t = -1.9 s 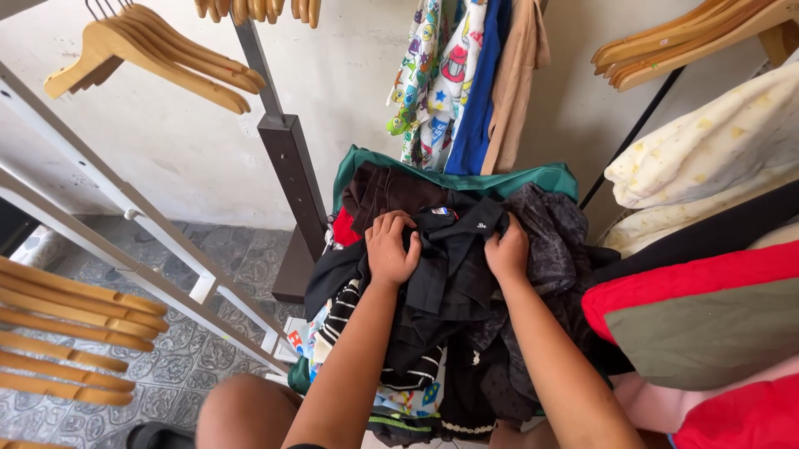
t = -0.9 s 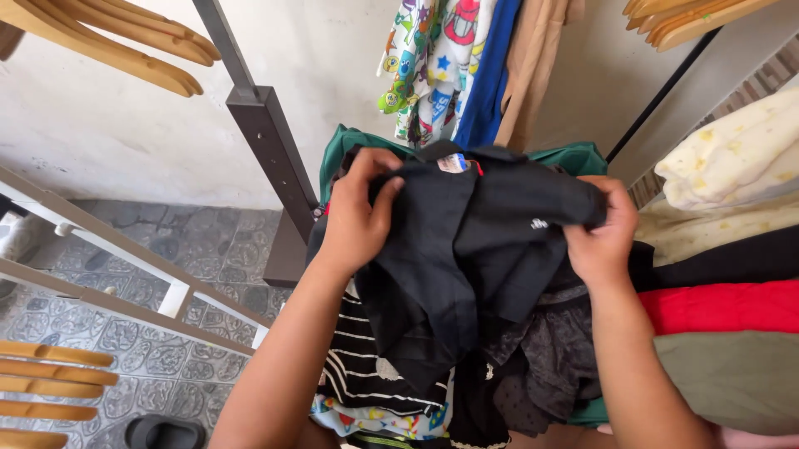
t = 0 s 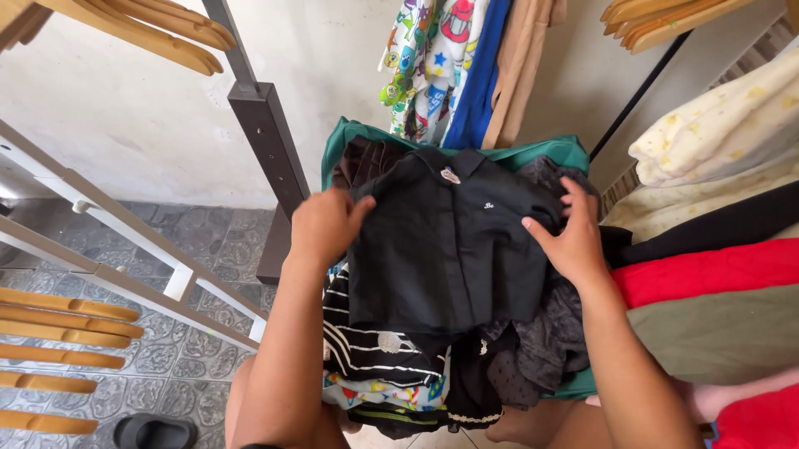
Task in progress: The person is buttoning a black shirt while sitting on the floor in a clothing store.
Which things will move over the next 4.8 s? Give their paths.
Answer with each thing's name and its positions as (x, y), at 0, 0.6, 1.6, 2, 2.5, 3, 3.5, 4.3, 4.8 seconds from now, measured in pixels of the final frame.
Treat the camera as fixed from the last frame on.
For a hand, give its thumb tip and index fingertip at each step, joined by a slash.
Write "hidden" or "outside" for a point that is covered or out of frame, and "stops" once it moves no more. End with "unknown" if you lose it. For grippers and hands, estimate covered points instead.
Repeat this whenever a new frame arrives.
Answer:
black button-up shirt: (452, 243) (453, 247) (440, 255) (449, 255) (450, 259) (449, 261) (447, 260) (440, 259) (468, 228)
left hand: (373, 203)/(352, 222) (392, 219)/(378, 189) (376, 205)/(342, 214) (451, 286)/(452, 217) (459, 300)/(454, 215) (467, 299)/(464, 237) (470, 298)/(465, 235) (388, 208)/(369, 187) (372, 179)/(379, 163)
right hand: (530, 223)/(567, 182) (536, 219)/(558, 161) (510, 250)/(531, 277) (524, 209)/(510, 222) (543, 226)/(555, 212) (524, 220)/(558, 172) (512, 219)/(557, 193) (523, 247)/(550, 266) (600, 191)/(609, 195)

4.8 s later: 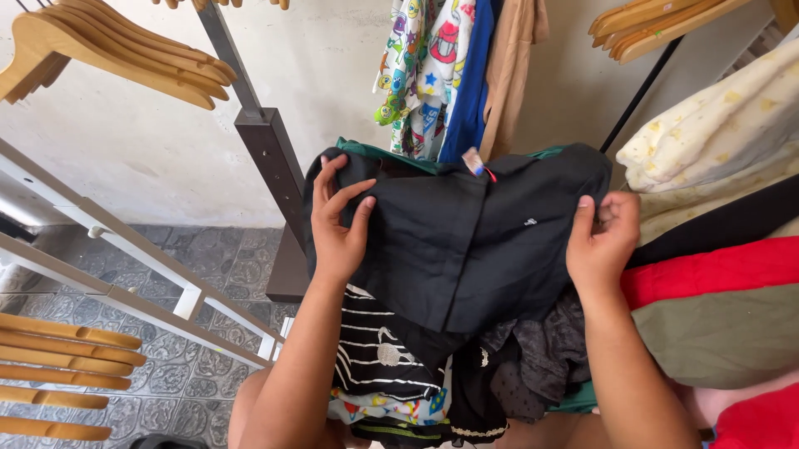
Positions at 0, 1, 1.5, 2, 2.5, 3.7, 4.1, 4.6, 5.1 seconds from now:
left hand: (367, 195)/(373, 180) (359, 205)/(358, 213) (467, 287)/(447, 271) (445, 258)/(446, 261) (449, 261)/(446, 258) (450, 274)/(450, 277) (444, 275)/(447, 277) stops
right hand: (592, 200)/(601, 203) (537, 233)/(536, 204) (467, 267)/(462, 255) (465, 267)/(457, 267) (460, 273)/(459, 275) (458, 271)/(459, 274) (457, 272)/(461, 271) (455, 273)/(461, 274) (460, 273)/(462, 260)

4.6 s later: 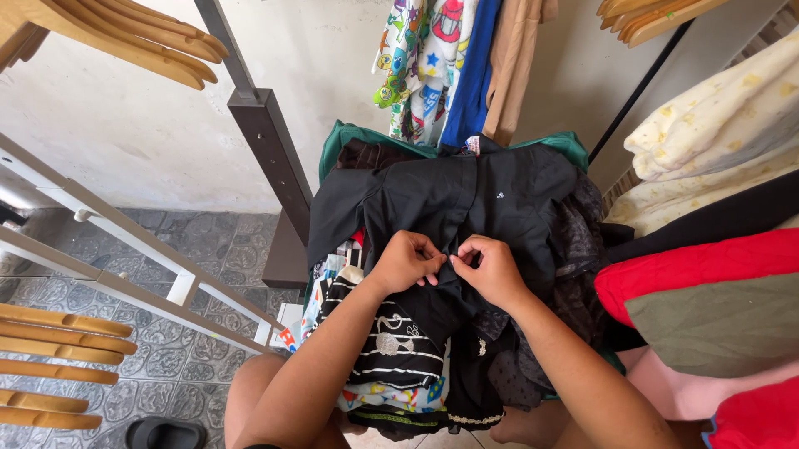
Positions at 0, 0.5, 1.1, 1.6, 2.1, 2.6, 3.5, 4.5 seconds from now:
black button-up shirt: (457, 227) (458, 228) (459, 228) (457, 228) (453, 228) (459, 220) (458, 210) (458, 211)
left hand: (441, 263)/(441, 263) (443, 260)/(445, 259) (446, 263)/(449, 262) (443, 261)/(447, 260) (441, 254)/(445, 255) (447, 238)/(448, 241) (447, 235)/(447, 237) (446, 228)/(439, 233)
right hand: (452, 261)/(459, 262) (458, 261)/(461, 247) (458, 264)/(463, 248) (451, 267)/(463, 257) (452, 257)/(459, 243) (451, 244)/(454, 241) (456, 225)/(458, 223) (454, 233)/(452, 231)

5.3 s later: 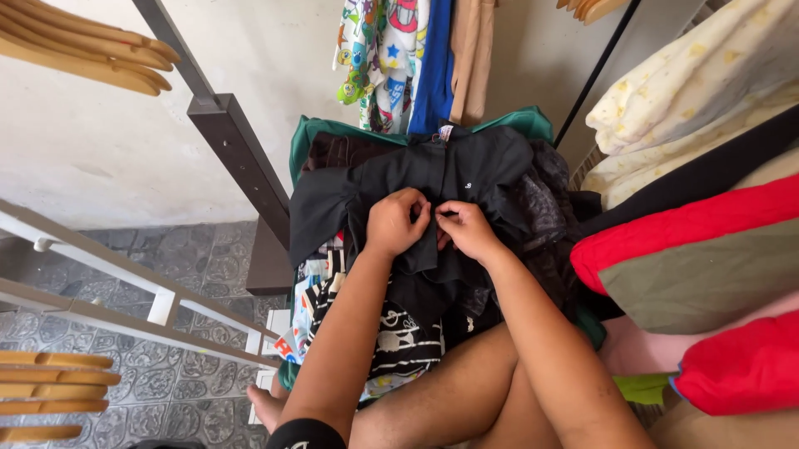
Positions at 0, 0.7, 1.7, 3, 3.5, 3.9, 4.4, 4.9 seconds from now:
black button-up shirt: (431, 200) (430, 193) (424, 189) (453, 202) (455, 199) (457, 205) (454, 213) (440, 218)
left hand: (429, 205)/(424, 209) (426, 201)/(418, 206) (432, 211)/(415, 211) (306, 191)/(290, 187) (313, 197)/(310, 220) (314, 200)/(319, 219) (309, 209)/(316, 224) (321, 181)/(320, 168)
right hand: (437, 219)/(430, 215) (437, 206)/(431, 206) (433, 205)/(429, 205) (558, 170)/(577, 154) (543, 181)/(560, 183) (554, 225)/(571, 227) (546, 204)/(558, 205) (541, 156)/(547, 139)

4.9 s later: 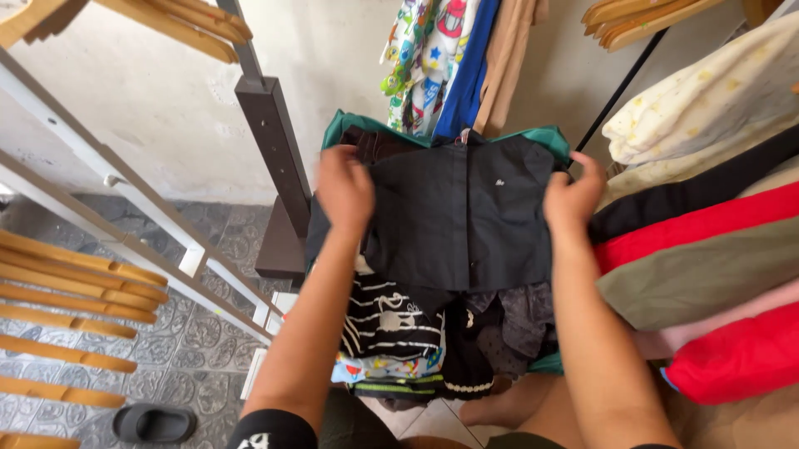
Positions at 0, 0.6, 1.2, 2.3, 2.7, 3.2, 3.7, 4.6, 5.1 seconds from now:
black button-up shirt: (459, 218) (465, 235) (466, 238) (452, 234) (456, 236) (454, 239) (455, 238) (454, 240) (458, 248)
left hand: (356, 166)/(356, 155) (455, 204)/(447, 214) (456, 212)/(445, 221) (457, 145)/(456, 164) (463, 171)/(464, 156) (453, 174)/(462, 157) (449, 180)/(458, 160) (447, 178)/(452, 162) (442, 165)/(444, 161)
right hand: (561, 173)/(568, 157) (484, 198)/(479, 191) (477, 202)/(480, 171) (461, 178)/(462, 175) (470, 177)/(472, 175) (460, 183)/(468, 176) (458, 184)/(465, 176) (455, 185)/(462, 175) (465, 209)/(465, 203)

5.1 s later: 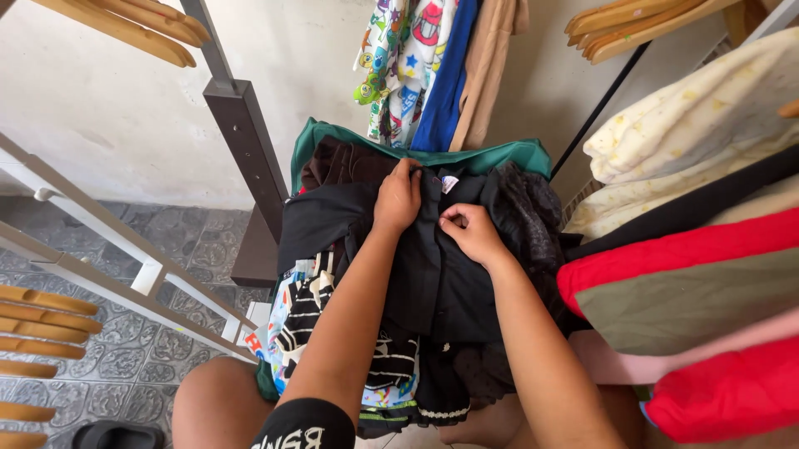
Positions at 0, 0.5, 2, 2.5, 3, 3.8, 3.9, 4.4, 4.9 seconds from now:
left hand: (417, 172)/(419, 168) (432, 203)/(427, 205) (426, 214)/(428, 202) (429, 220)/(426, 205) (429, 219)/(426, 203) (430, 215)/(421, 199) (431, 216)/(424, 200) (404, 197)/(400, 185) (424, 211)/(414, 198)
right hand: (442, 217)/(442, 211) (440, 206)/(437, 204) (432, 216)/(437, 215) (433, 220)/(438, 218) (435, 221)/(439, 220) (439, 216)/(438, 214) (437, 217)/(439, 210) (429, 219)/(434, 212) (428, 234)/(427, 236)

